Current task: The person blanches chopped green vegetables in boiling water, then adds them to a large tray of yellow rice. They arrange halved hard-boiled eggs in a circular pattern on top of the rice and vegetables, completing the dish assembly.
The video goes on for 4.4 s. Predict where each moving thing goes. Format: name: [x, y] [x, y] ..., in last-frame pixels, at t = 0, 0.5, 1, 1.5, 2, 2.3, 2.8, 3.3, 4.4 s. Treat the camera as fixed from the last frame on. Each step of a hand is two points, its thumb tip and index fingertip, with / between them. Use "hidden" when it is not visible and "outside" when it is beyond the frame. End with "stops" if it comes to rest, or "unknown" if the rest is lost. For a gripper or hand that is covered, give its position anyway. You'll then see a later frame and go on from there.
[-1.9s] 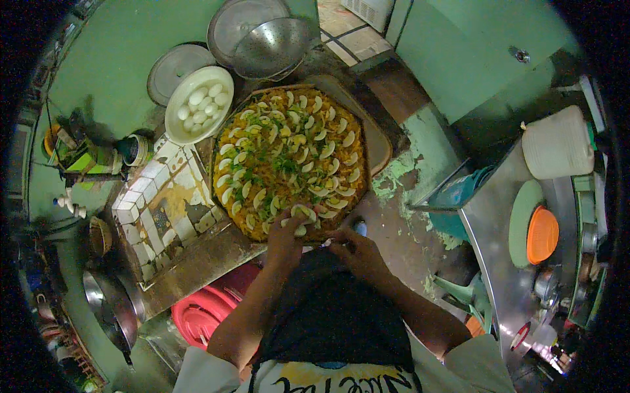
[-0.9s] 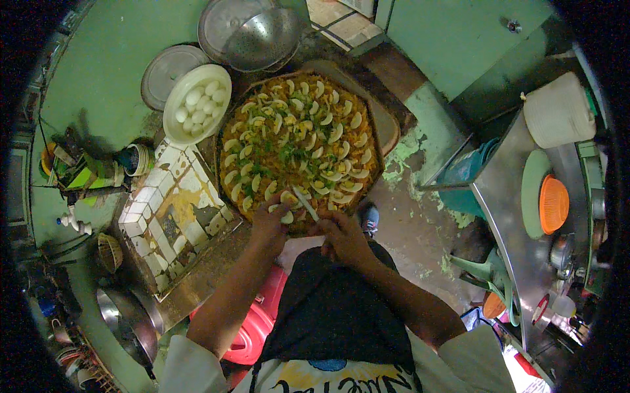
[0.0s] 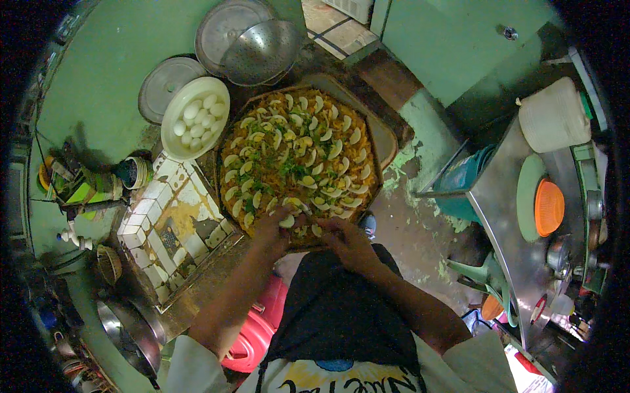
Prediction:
small knife: [311, 218] [295, 219] [277, 228] [290, 214] [309, 174] [338, 146] hidden hidden hidden
sliced hard-boiled egg: [290, 211] [276, 212] [261, 207] [269, 197] [277, 183] [246, 183] [206, 183] hidden [315, 273]
left hand: [286, 207]/[286, 200] [274, 205]/[280, 200] [264, 205]/[271, 196] [270, 193]/[276, 186] [281, 183]/[281, 182] [282, 181]/[273, 181] [208, 178]/[203, 164] [226, 167]/[222, 155] [308, 274]/[303, 261]
right hand: [324, 231]/[321, 220] [305, 235]/[305, 222] [282, 237]/[284, 228] [296, 229]/[297, 213] [333, 196]/[327, 189] [358, 161]/[351, 157] [400, 192]/[393, 185] [398, 187]/[382, 180] [377, 136]/[367, 124]

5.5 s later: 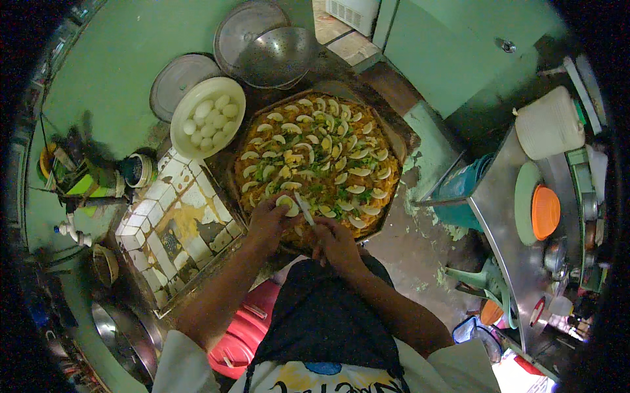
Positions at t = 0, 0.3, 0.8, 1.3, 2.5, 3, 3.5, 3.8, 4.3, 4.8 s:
small knife: [305, 210] [317, 220] [323, 212] [338, 213] [320, 196] [309, 185] [312, 179] [319, 198] [329, 199] [330, 185]
sliced hard-boiled egg: [287, 205] [300, 211] [309, 209] [319, 207] [300, 202] [293, 190] [290, 179] [296, 184] [305, 182] [303, 175]
left hand: [288, 206]/[291, 198] [299, 212]/[304, 204] [302, 209]/[306, 201] [316, 208]/[319, 198] [299, 204]/[299, 198] [290, 190]/[293, 186] [289, 183]/[293, 178] [292, 187]/[295, 181] [298, 181]/[305, 176] [303, 179]/[308, 174]
right hand: [318, 231]/[314, 225] [328, 239]/[325, 224] [340, 235]/[337, 222] [355, 227]/[351, 218] [341, 207]/[336, 199] [334, 199]/[329, 190] [329, 191]/[325, 179] [333, 203]/[330, 199] [342, 202]/[336, 194] [345, 199]/[339, 197]

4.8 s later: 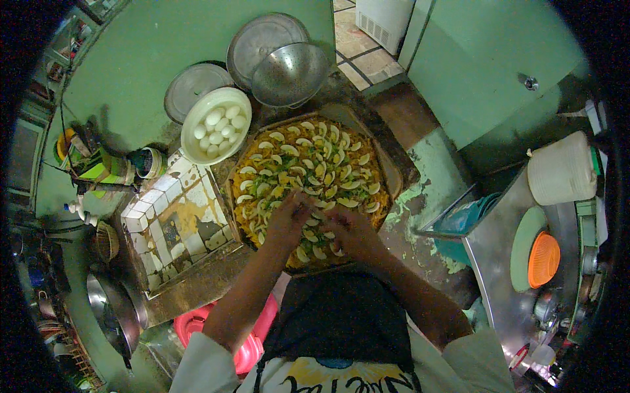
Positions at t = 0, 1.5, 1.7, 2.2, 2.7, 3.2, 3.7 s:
octagonal tray of yellow rice: [309, 191] [309, 191] [309, 191] [309, 191] [309, 191] [309, 191] [329, 194]
small knife: [318, 209] [288, 91] stops
left hand: [297, 198]/[303, 193] [287, 312]/[288, 307] [295, 322]/[301, 318] [290, 315]/[293, 312] [309, 322]/[312, 320] [322, 292]/[339, 284] [339, 243]/[358, 224]
right hand: [329, 226]/[325, 222] [319, 72]/[319, 66] [360, 83]/[357, 79] [418, 292]/[418, 294] [381, 288]/[378, 281] [321, 257]/[319, 248] [387, 234]/[377, 224]

